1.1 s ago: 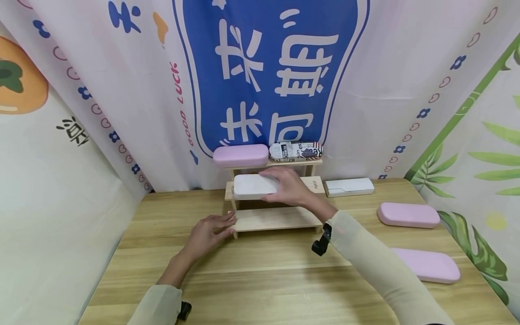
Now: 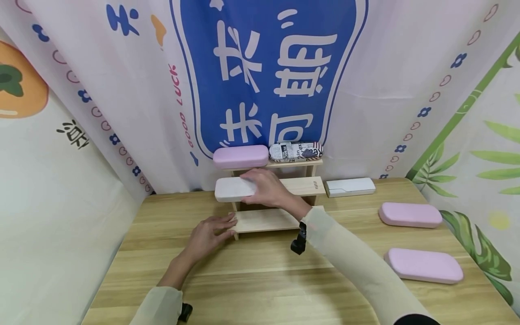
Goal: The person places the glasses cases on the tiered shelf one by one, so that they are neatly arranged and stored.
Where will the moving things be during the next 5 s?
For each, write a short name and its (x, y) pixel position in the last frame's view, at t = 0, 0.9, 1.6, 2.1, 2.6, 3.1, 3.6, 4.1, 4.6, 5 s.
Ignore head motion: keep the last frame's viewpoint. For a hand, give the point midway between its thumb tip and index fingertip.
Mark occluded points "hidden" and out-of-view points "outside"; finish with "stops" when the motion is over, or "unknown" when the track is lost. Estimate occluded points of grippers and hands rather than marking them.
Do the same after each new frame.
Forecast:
right hand: (235, 188) (234, 188) (235, 188) (239, 188) (256, 185) (274, 183) (295, 182) (315, 179) (329, 179) (334, 184)

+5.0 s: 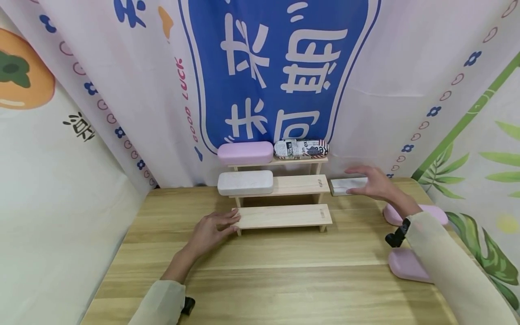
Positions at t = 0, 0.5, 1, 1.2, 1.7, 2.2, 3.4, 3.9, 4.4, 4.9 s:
white rectangular glasses case: (354, 185) (354, 185) (353, 186) (353, 186) (353, 187) (354, 189) (358, 179) (353, 177) (343, 181) (332, 183)
right hand: (339, 182) (342, 184) (342, 186) (343, 186) (346, 188) (347, 190) (352, 181) (351, 178) (343, 180) (333, 183)

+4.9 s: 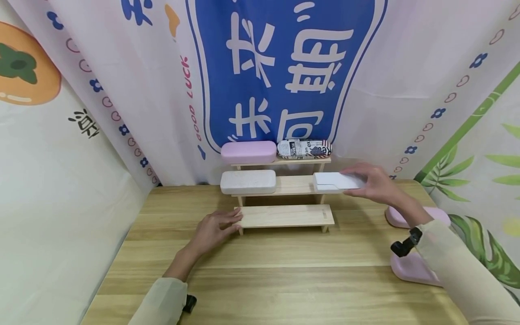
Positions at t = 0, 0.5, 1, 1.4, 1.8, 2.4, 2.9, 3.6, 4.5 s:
white rectangular glasses case: (340, 181) (327, 183) (319, 183) (315, 182) (311, 181) stops
right hand: (335, 184) (323, 185) (315, 184) (310, 183) (307, 182) (302, 182) (299, 182) (306, 183) (343, 201)

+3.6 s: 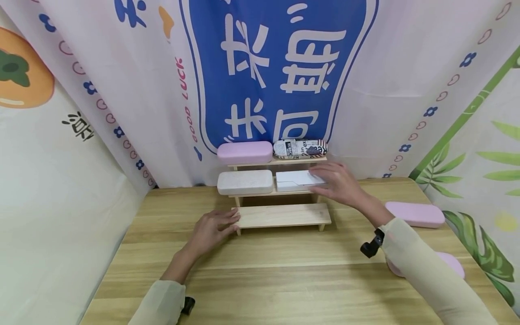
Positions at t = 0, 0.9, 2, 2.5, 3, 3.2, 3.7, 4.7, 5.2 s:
pink glasses case: (426, 265) (426, 265) (426, 265) (426, 265) (422, 262) (422, 262) (421, 263) (401, 246) (376, 239)
left hand: (232, 223) (229, 221) (226, 217) (224, 216) stops
right hand: (303, 182) (339, 200) (385, 236) (394, 248) (398, 254) (398, 256) (399, 261) (380, 246) (355, 239)

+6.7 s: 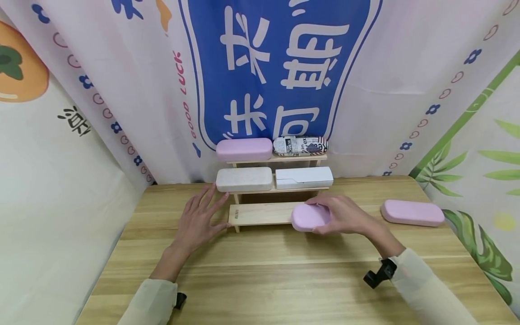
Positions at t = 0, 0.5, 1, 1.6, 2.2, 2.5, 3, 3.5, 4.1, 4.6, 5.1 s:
pink glasses case: (322, 218) (303, 217) (286, 217) (273, 214) (261, 212) (257, 212) (254, 212) stops
right hand: (303, 216) (284, 217) (268, 216) (255, 213) (244, 211) (240, 212) (236, 213) (233, 213) (231, 213) (235, 214) (248, 214)

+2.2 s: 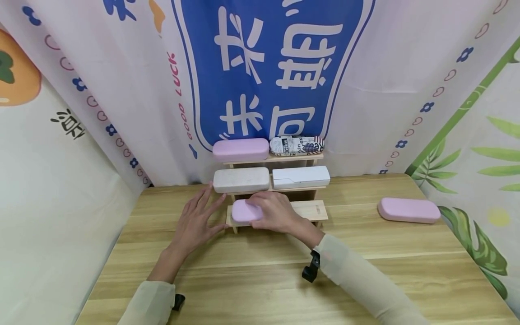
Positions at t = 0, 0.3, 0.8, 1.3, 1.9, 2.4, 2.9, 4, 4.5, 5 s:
pink glasses case: (259, 212) (254, 212) (252, 212) stops
right hand: (242, 212) (237, 212) (233, 214) (231, 214) (228, 214) (233, 215) (245, 215) (282, 203) (301, 199) (320, 197)

